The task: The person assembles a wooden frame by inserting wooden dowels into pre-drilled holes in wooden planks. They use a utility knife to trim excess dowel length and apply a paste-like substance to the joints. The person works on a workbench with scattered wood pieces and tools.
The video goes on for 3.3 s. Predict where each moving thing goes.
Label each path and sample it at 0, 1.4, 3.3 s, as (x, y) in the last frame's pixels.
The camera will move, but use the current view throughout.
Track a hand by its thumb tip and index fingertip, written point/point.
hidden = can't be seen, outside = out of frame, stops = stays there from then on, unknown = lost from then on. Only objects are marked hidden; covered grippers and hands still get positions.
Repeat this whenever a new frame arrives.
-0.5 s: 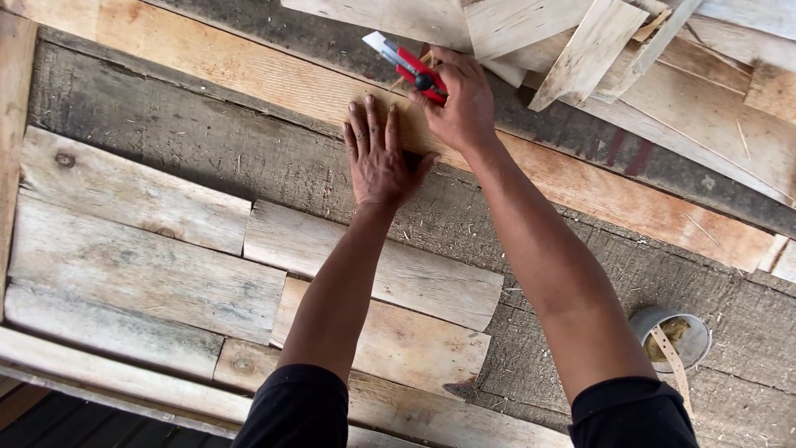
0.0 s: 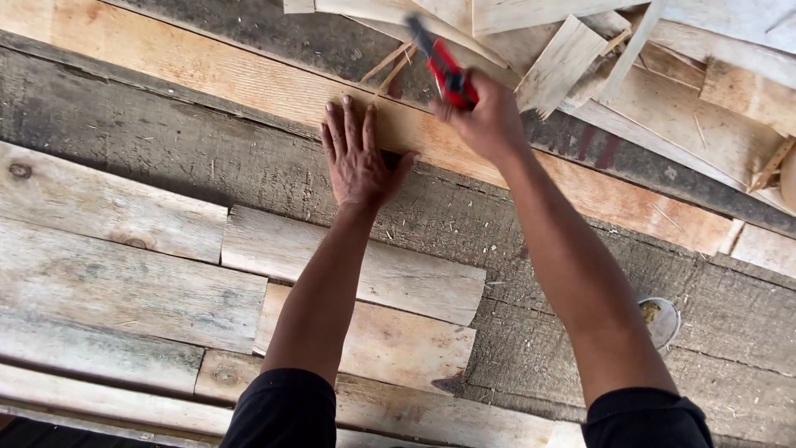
red utility knife: (445, 67) (432, 99) (341, 75)
right hand: (433, 107)/(450, 102) (429, 125)/(441, 102) (351, 81)/(363, 75)

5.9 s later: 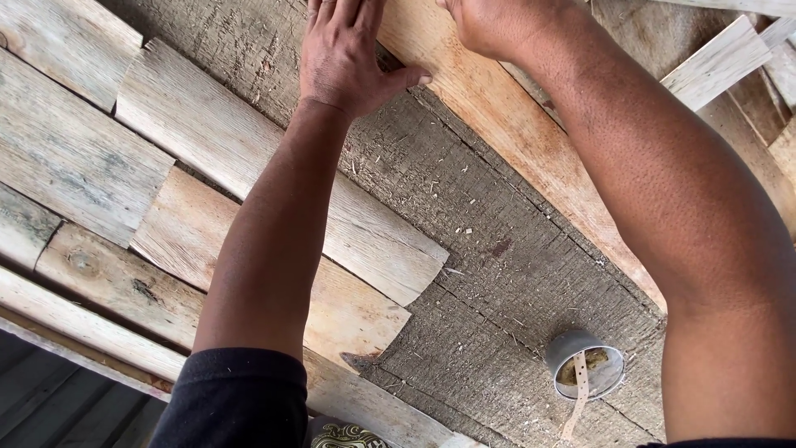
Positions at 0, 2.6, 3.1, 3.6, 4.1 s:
red utility knife: hidden hidden (512, 61) (527, 76) (540, 78)

